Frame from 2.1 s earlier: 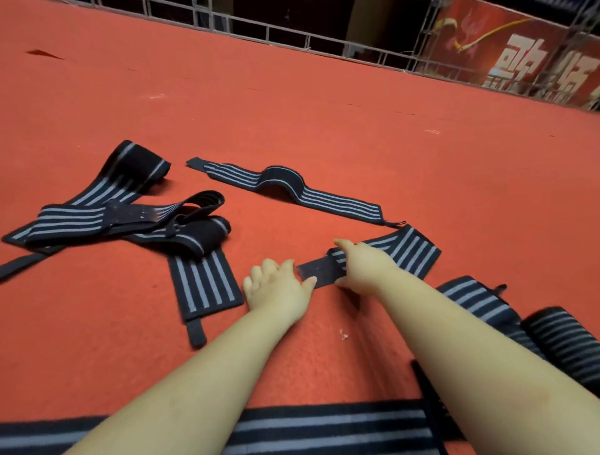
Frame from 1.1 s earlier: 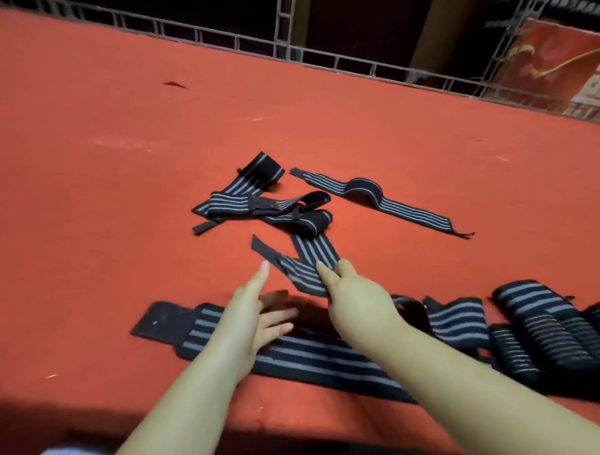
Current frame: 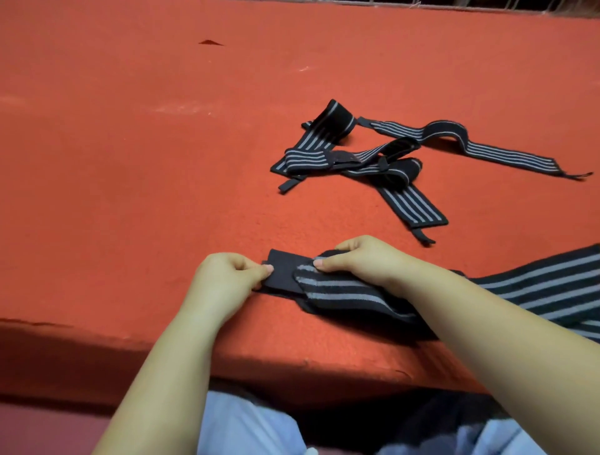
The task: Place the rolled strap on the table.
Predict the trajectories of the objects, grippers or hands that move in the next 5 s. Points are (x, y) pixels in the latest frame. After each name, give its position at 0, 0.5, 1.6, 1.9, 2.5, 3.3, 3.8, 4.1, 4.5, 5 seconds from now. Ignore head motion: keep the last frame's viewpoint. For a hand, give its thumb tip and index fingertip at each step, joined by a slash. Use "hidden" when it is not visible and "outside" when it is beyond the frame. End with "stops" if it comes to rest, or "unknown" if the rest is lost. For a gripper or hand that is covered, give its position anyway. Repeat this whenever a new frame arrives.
black strap with grey stripes: (417, 310) (400, 308) (460, 304) (442, 307) (447, 307) (417, 309) (409, 309) (407, 308) (415, 309) (395, 297)
left hand: (271, 265)/(266, 281) (262, 272)/(254, 281) (307, 262)/(280, 275) (307, 265)/(255, 256) (486, 305)/(452, 300) (466, 281)/(421, 280) (461, 291)/(426, 276) (426, 351)/(387, 274) (369, 331)/(359, 266) (236, 263)/(256, 249)
right hand: (312, 268)/(313, 272) (301, 270)/(311, 275) (443, 296)/(473, 295) (435, 297)/(474, 292) outside (506, 286)/(523, 282) (485, 305)/(490, 273) (439, 354)/(424, 278) (362, 332)/(356, 284) (308, 297)/(299, 260)

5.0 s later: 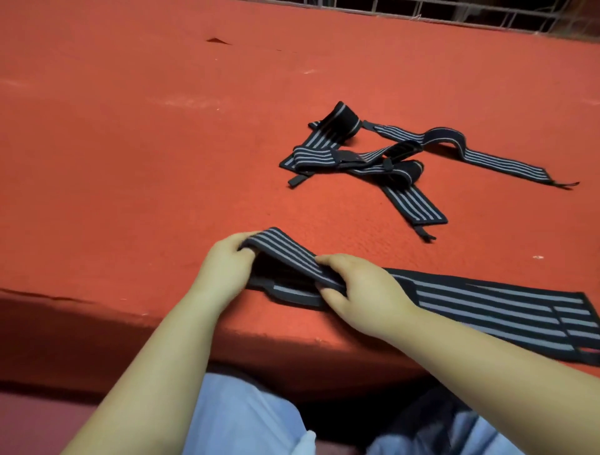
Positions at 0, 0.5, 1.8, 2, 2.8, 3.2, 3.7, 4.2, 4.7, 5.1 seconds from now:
black strap with grey stripes: (398, 286) (335, 227) (552, 213) stops
black strap with grey stripes: (366, 158) (366, 158) (366, 158) (366, 158) (382, 159) (479, 190) (497, 284) (422, 289) (396, 293) (392, 292)
left hand: (249, 250)/(269, 237) (214, 191)/(222, 186) (410, 180)/(397, 174) (372, 169)/(358, 163) (339, 135)/(343, 151) (418, 158)/(425, 162) (416, 210)/(439, 215) (255, 257)/(256, 274) (235, 266)/(233, 277) (227, 270)/(226, 276)
right hand: (319, 283)/(310, 249) (349, 235)/(350, 247) (466, 197)/(458, 175) (417, 167)/(424, 156) (426, 143)/(433, 137) (560, 197)/(580, 175) (442, 216)/(448, 239) (291, 246)/(304, 262) (268, 251)/(284, 264) (264, 256)/(285, 269)

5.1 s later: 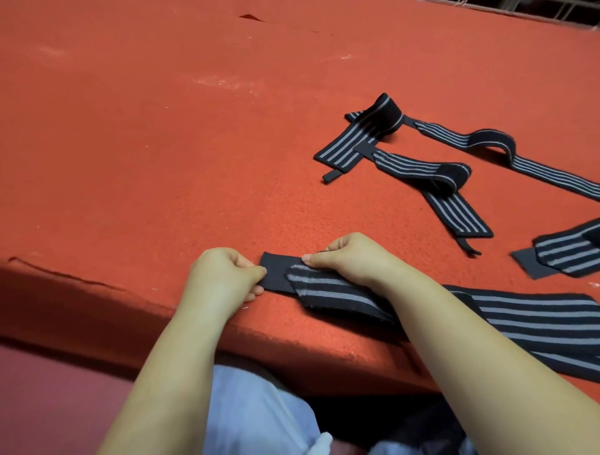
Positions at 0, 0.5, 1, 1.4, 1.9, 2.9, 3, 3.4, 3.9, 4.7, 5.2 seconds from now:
black strap with grey stripes: (436, 311) (448, 316) (448, 319) (472, 319) (444, 313) (466, 321) (475, 323) (555, 368) (557, 379) (437, 451) (512, 419)
black strap with grey stripes: (441, 333) (441, 333) (441, 333) (441, 333) (441, 333) (441, 333) (452, 336) (524, 372) (527, 378) (411, 433) (491, 410)
left hand: (259, 267)/(258, 274) (299, 246)/(285, 262) (316, 255)/(276, 264) (467, 307)/(435, 303) (452, 292)/(430, 291) (476, 288)/(431, 288) (458, 281)/(419, 284) (532, 313)/(479, 309) (409, 302)/(362, 273) (495, 325)/(460, 347) (557, 337)/(521, 298)
right hand: (300, 257)/(319, 272) (303, 267)/(327, 272) (424, 301)/(461, 300) (484, 327)/(508, 313) (583, 334)/outside (557, 323)/(599, 339) (575, 328)/outside (531, 354)/(518, 318) (487, 348)/(515, 330) (445, 394)/(444, 352) (560, 346)/(547, 335)

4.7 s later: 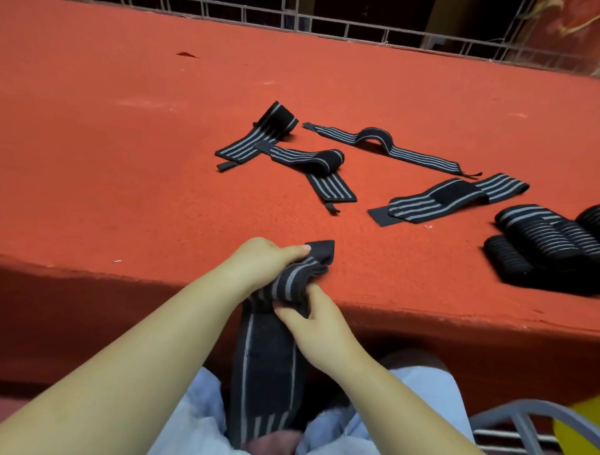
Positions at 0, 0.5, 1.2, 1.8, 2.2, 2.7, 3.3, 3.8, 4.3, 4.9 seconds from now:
black strap with grey stripes: (269, 347) (329, 314) (329, 307) (327, 314) (328, 310) (324, 313) (327, 316) (328, 319) (324, 316) (329, 335)
black strap with grey stripes: (269, 352) (330, 317) (329, 308) (326, 315) (327, 310) (324, 315) (325, 316) (325, 320) (322, 315) (327, 334)
left hand: (310, 243)/(294, 269) (350, 245)/(342, 229) (334, 237)/(343, 238) (320, 221)/(323, 235) (322, 229)/(334, 242) (320, 229)/(331, 245) (304, 217)/(358, 253) (314, 222)/(363, 246) (353, 247)/(362, 239) (363, 283)/(366, 291)
right hand: (273, 301)/(276, 271) (347, 247)/(341, 242) (338, 236)/(335, 246) (337, 244)/(331, 256) (332, 248)/(349, 248) (324, 264)/(342, 264) (347, 244)/(332, 244) (347, 237)/(341, 241) (348, 234)/(335, 239) (329, 246)/(334, 237)

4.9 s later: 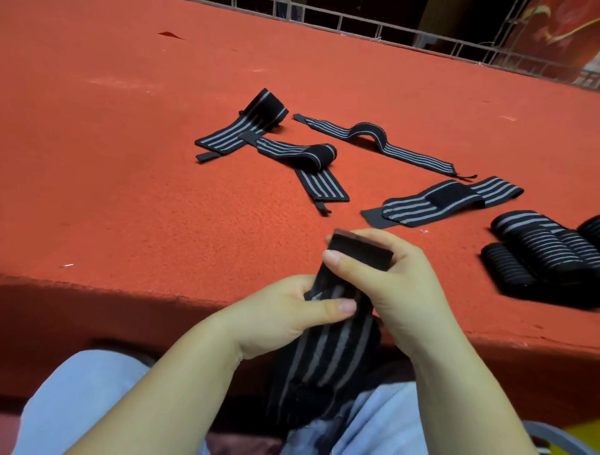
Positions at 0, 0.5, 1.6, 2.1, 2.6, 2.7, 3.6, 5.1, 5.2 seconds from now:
black strap with grey stripes: (319, 366) (316, 371) (308, 378) (309, 320) (301, 335) (304, 327) (304, 291) (311, 285) (310, 281)
black strap with grey stripes: (317, 369) (314, 374) (307, 381) (309, 323) (301, 338) (304, 330) (303, 293) (309, 285) (309, 281)
left hand: (360, 303)/(363, 311) (327, 259)/(337, 264) (316, 228)/(302, 268) (305, 251)/(311, 233) (286, 250)/(318, 228) (299, 242)/(322, 226) (299, 215)/(303, 217) (293, 204)/(311, 207) (318, 223)/(323, 227)
right hand: (322, 257)/(328, 247) (325, 259)/(317, 282) (328, 275)/(321, 289) (327, 251)/(322, 290) (341, 251)/(323, 258) (346, 247)/(329, 250) (311, 230)/(305, 230) (330, 230)/(334, 216) (330, 231)/(335, 216)

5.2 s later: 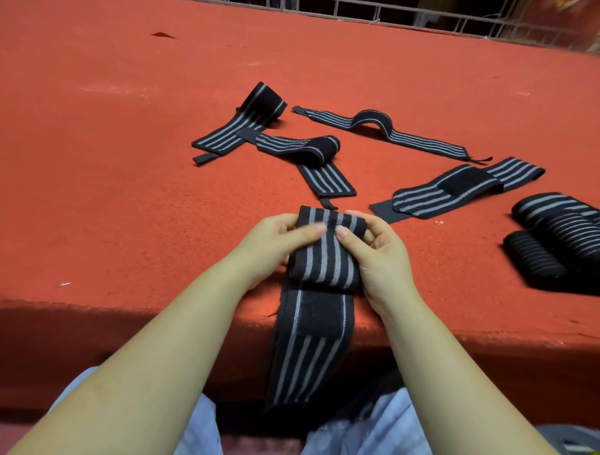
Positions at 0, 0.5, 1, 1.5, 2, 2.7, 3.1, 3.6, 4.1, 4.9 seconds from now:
black strap with grey stripes: (319, 286) (327, 263) (319, 268) (323, 273) (319, 277) (328, 263) (336, 247) (331, 238) (325, 262) (412, 207)
black strap with grey stripes: (317, 286) (325, 264) (319, 268) (323, 273) (319, 277) (328, 263) (336, 247) (331, 238) (325, 262) (412, 207)
left hand: (324, 223)/(329, 226) (314, 227)/(320, 214) (299, 236)/(311, 227) (311, 221)/(313, 213) (321, 215)/(306, 181) (322, 247)/(325, 234) (312, 250)/(318, 223) (319, 242)/(315, 201) (319, 278)/(310, 251) (420, 209)/(395, 196)
right hand: (337, 230)/(341, 214) (335, 226)/(332, 219) (336, 221)/(319, 220) (333, 238)/(350, 207) (362, 244)/(335, 205) (333, 249)/(324, 249) (371, 230)/(325, 250) (325, 261)/(330, 215) (329, 285)/(323, 254) (416, 213)/(419, 186)

